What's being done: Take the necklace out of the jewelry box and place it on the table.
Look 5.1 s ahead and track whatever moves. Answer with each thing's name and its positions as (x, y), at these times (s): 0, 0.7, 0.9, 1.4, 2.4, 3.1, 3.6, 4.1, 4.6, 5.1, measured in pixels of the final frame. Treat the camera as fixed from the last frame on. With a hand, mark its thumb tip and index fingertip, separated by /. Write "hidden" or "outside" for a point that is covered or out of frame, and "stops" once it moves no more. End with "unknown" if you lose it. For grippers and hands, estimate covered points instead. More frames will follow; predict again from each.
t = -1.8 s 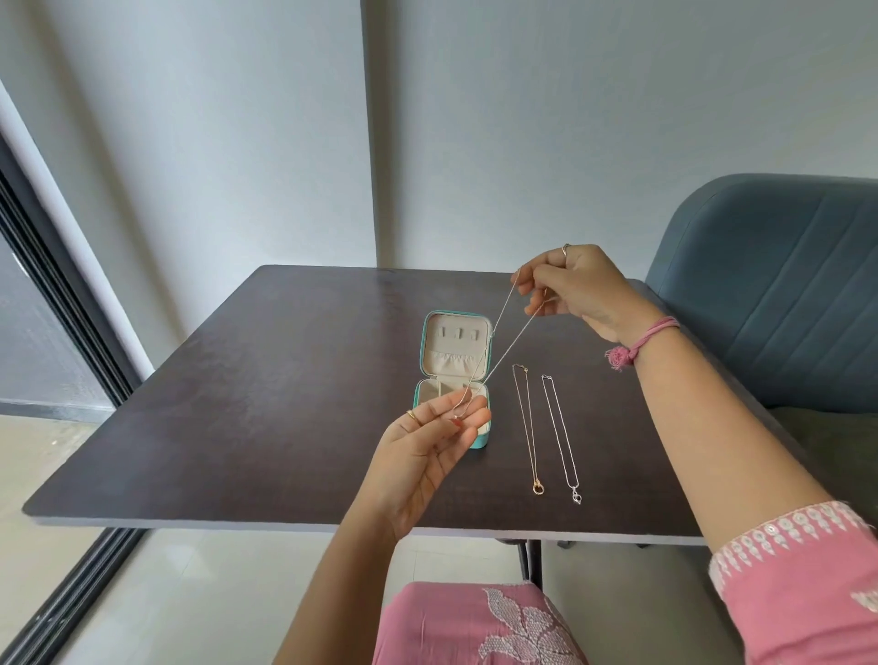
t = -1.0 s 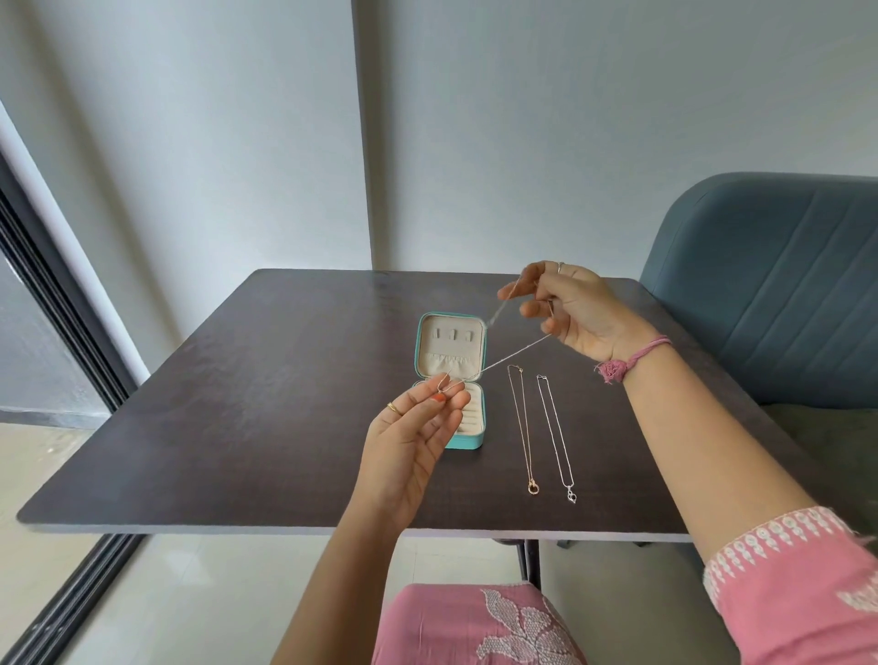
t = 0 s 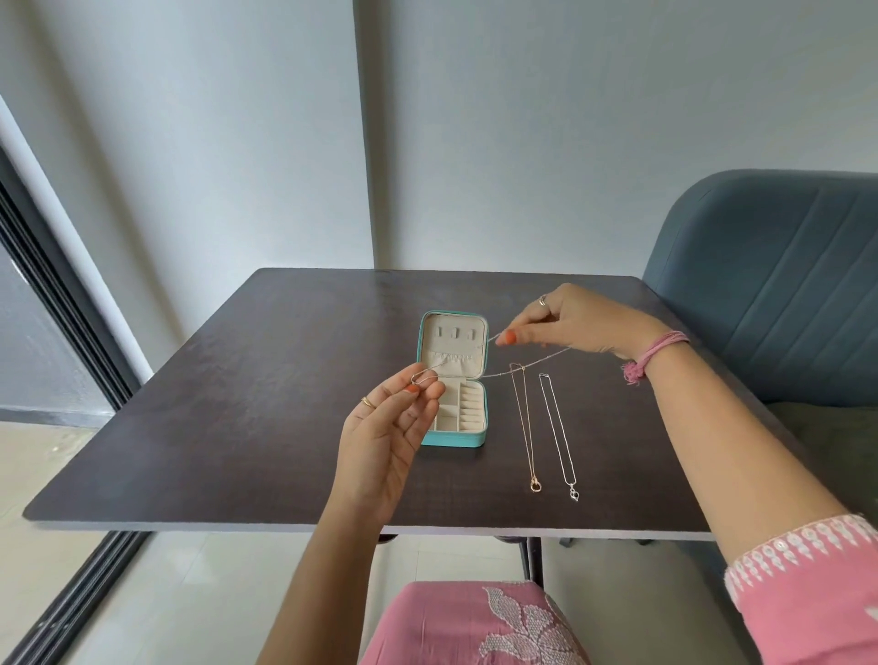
silver necklace with pink pendant: (491, 358) (505, 339) hidden hidden hidden hidden (657, 407) (666, 412) (696, 428) (664, 430)
left hand: (413, 390)/(425, 368) (456, 404)/(458, 388) (452, 402)/(455, 386) (475, 406)/(469, 398) (473, 400)/(475, 390) (511, 424)/(511, 413) (535, 450)/(536, 442) (555, 471)/(553, 464) (605, 491)/(604, 484) (616, 521)/(616, 530)
right hand: (502, 338)/(495, 339) (495, 258)/(491, 278) (500, 246)/(495, 266) (520, 224)/(515, 230) (514, 253)/(524, 268) (534, 228)/(551, 237) (557, 239)/(569, 249) (582, 280)/(573, 270) (620, 334)/(608, 333) (587, 376)/(579, 377)

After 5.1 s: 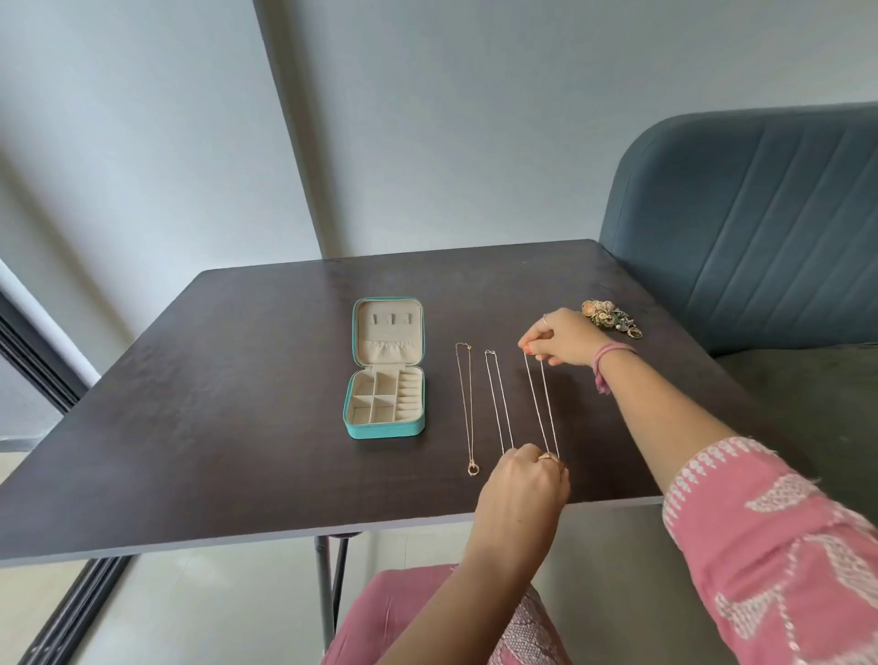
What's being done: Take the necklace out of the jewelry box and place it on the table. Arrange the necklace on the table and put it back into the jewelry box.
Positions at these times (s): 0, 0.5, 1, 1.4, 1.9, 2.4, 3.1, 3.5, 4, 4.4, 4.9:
silver necklace with pink pendant: (542, 407) (542, 402) (544, 404) (543, 405) (533, 405) (508, 422) stops
gold necklace with ring pendant: (466, 407) (466, 407) (466, 407) (466, 407) (466, 407) (466, 407) (467, 408) (466, 407) (444, 391) (428, 375) (389, 320)
left hand: (555, 495)/(548, 505) (536, 508)/(553, 512) (542, 540)/(566, 524) (552, 486)/(552, 489) (440, 426)/(448, 414) (411, 424)/(417, 413) (411, 424)/(416, 414) (405, 425)/(411, 414) (409, 422)/(415, 412) (410, 348)/(416, 336) (394, 233)/(437, 248)
right hand: (531, 349)/(523, 350) (522, 357)/(520, 351) (520, 359)/(521, 351) (522, 358)/(522, 351) (514, 342)/(507, 343) (468, 333)/(465, 338) (470, 335)/(471, 329) (474, 335)/(469, 332) (465, 296)/(458, 312) (456, 269)/(455, 282) (430, 231)/(427, 242)

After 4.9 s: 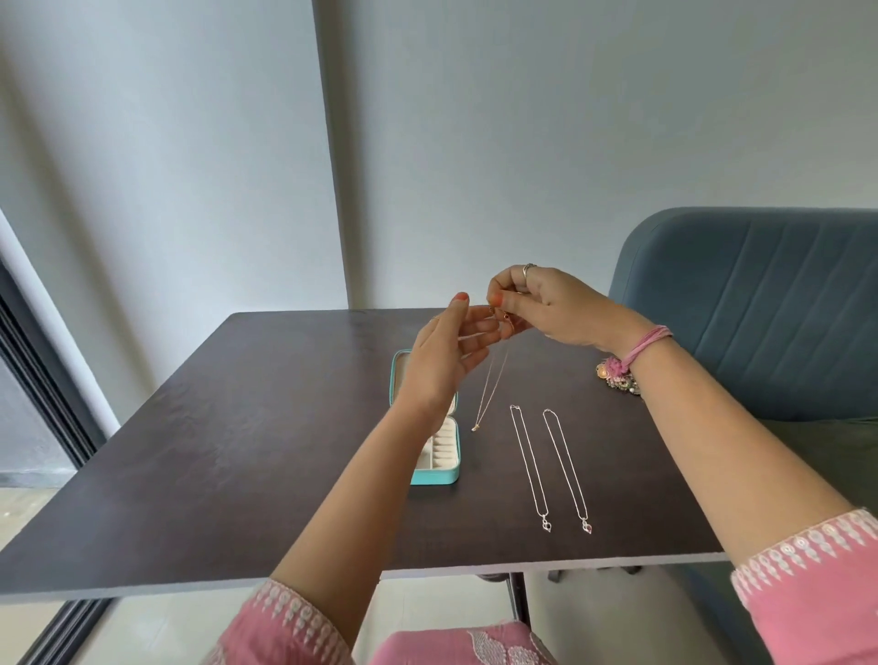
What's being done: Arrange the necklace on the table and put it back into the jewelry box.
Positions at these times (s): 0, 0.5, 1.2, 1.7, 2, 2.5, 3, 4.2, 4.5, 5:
gold necklace with ring pendant: (492, 373) (488, 405) (479, 382) (478, 378) (487, 370) (492, 350) (460, 330) (467, 353) (470, 353) (457, 356)
left hand: (463, 297)/(499, 312) (480, 281)/(502, 299) (439, 245)/(458, 243) (440, 255)/(465, 254) (454, 271)/(482, 278) (472, 274)/(496, 301) (429, 245)/(457, 235) (481, 308)/(482, 359) (473, 306)/(502, 352) (470, 319)/(484, 357)
right hand: (491, 297)/(487, 306) (487, 284)/(476, 294) (474, 342)/(460, 336) (457, 342)/(444, 339) (464, 319)/(463, 327) (489, 275)/(486, 284) (462, 347)/(449, 351) (476, 333)/(471, 335) (489, 332)/(472, 338) (460, 367)/(457, 339)

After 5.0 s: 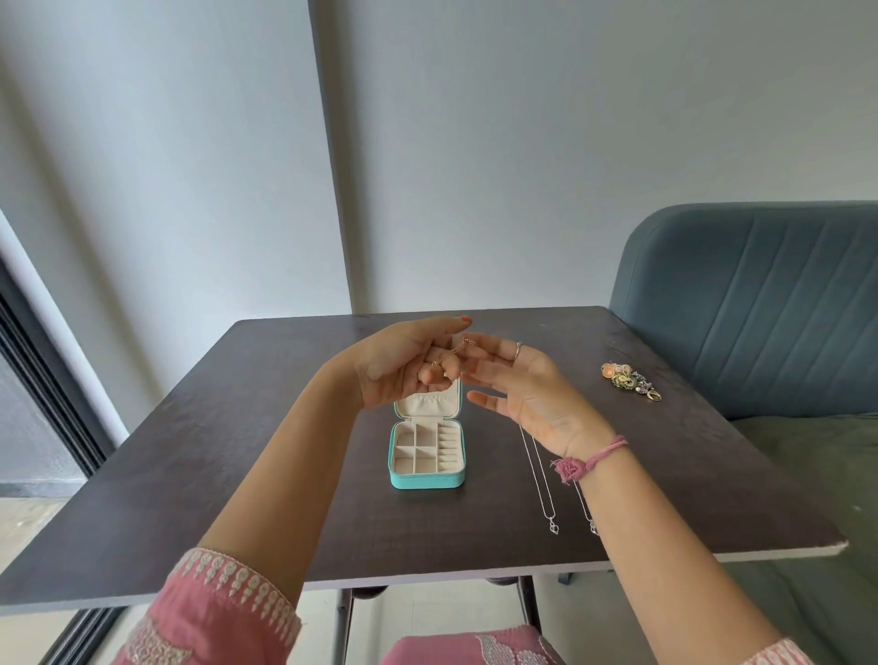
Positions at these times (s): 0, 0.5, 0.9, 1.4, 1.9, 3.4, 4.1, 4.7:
gold necklace with ring pendant: (457, 359) (451, 361) (465, 353) (470, 344) (462, 347) (429, 363) (433, 361) (412, 380)
left hand: (471, 322)/(485, 359) (460, 337)/(451, 353) (467, 330)/(458, 357) (434, 327)/(436, 343) (429, 304)/(450, 312) (436, 303)/(467, 349) (378, 341)/(388, 340) (389, 379)/(391, 353)
right hand: (462, 369)/(458, 341) (457, 363)/(453, 360) (463, 359)/(453, 358) (468, 348)/(465, 351) (457, 353)/(449, 356) (449, 326)/(437, 334) (429, 325)/(420, 332) (411, 349)/(405, 357)

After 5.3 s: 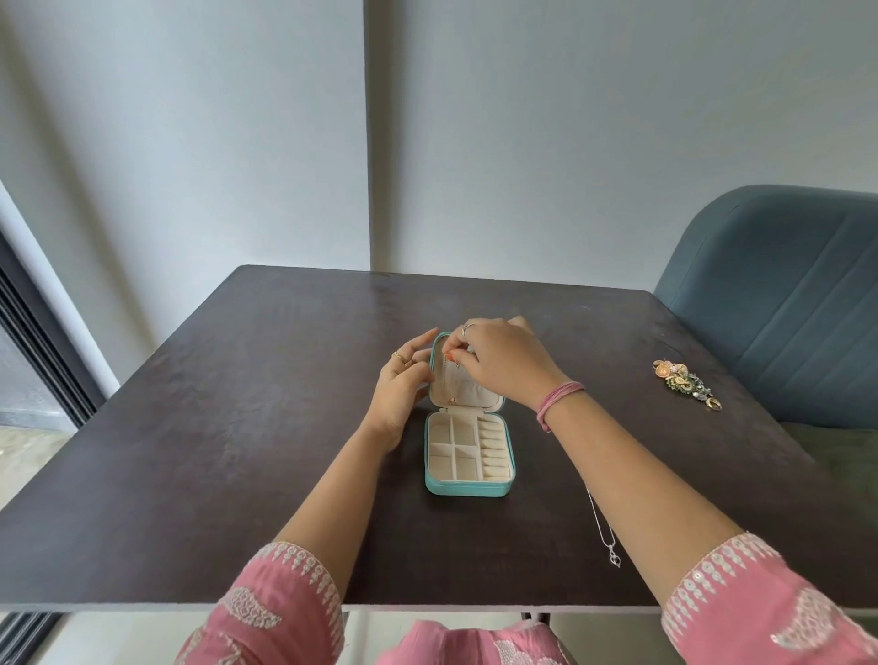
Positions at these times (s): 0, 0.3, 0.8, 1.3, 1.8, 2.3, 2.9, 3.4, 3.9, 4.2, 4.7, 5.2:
silver necklace with dark pendant: (602, 524) (602, 524) (602, 524) (602, 524) (602, 524) (602, 524) (602, 524) (602, 524) (602, 524) (602, 524) (602, 524) (621, 497)
turquoise jewelry box: (468, 413) (468, 413) (468, 413) (468, 413) (470, 416) (470, 416) (469, 416) (469, 416) (471, 416) (471, 418) (483, 424) (483, 424)
left hand: (434, 367)/(443, 335) (431, 370)/(442, 340) (431, 368)/(441, 339) (430, 367)/(439, 340) (444, 354)/(436, 338) (443, 352)/(438, 338) (440, 360)/(437, 338) (429, 368)/(441, 346) (421, 376)/(432, 379) (424, 383)/(438, 390) (393, 354)/(397, 333) (441, 334)/(457, 319)
right hand: (452, 343)/(444, 349) (449, 339)/(448, 346) (461, 350)/(463, 354) (449, 344)/(457, 331) (442, 341)/(457, 328) (444, 347)/(457, 327) (450, 356)/(466, 331) (477, 338)/(495, 322) (514, 372)/(512, 366) (506, 389)/(497, 385) (579, 389)/(560, 392) (568, 395)/(569, 398)

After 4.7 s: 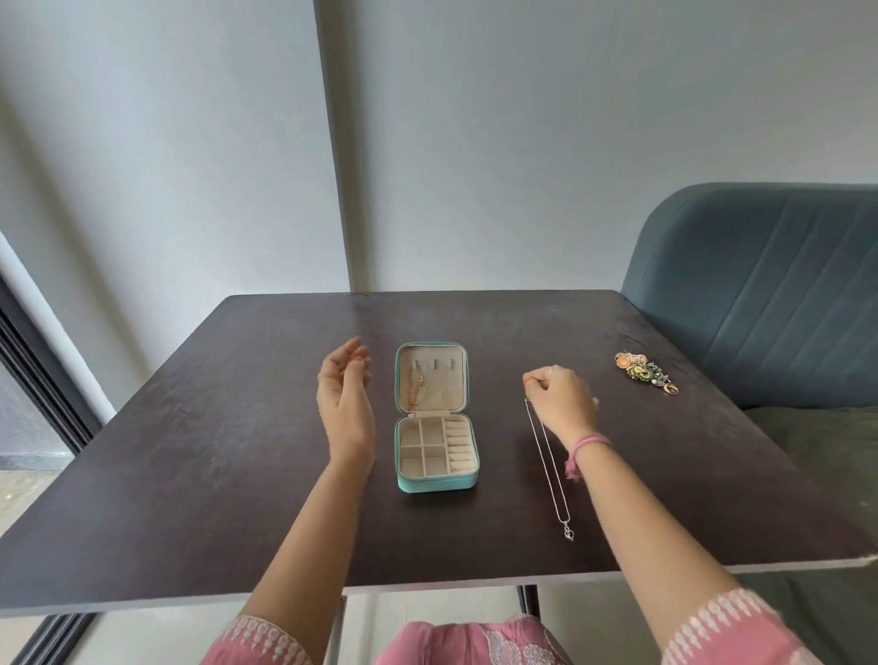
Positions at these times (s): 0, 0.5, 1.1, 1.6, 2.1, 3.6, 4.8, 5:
silver necklace with dark pendant: (549, 466) (547, 468) (552, 460) (545, 396) (534, 399) (500, 341) (514, 385) (509, 387)
left hand: (357, 362)/(360, 343) (397, 340)/(409, 325) (459, 326)/(477, 315) (525, 323)/(564, 374) (501, 295)/(530, 303) (478, 280)/(517, 269) (522, 333)/(511, 373) (524, 330)/(510, 377)
right hand: (537, 383)/(521, 387) (532, 391)/(535, 393) (550, 378)/(538, 387) (556, 323)/(549, 329) (544, 354)/(533, 344) (512, 380)/(499, 385) (515, 356)/(505, 366) (521, 356)/(511, 362)

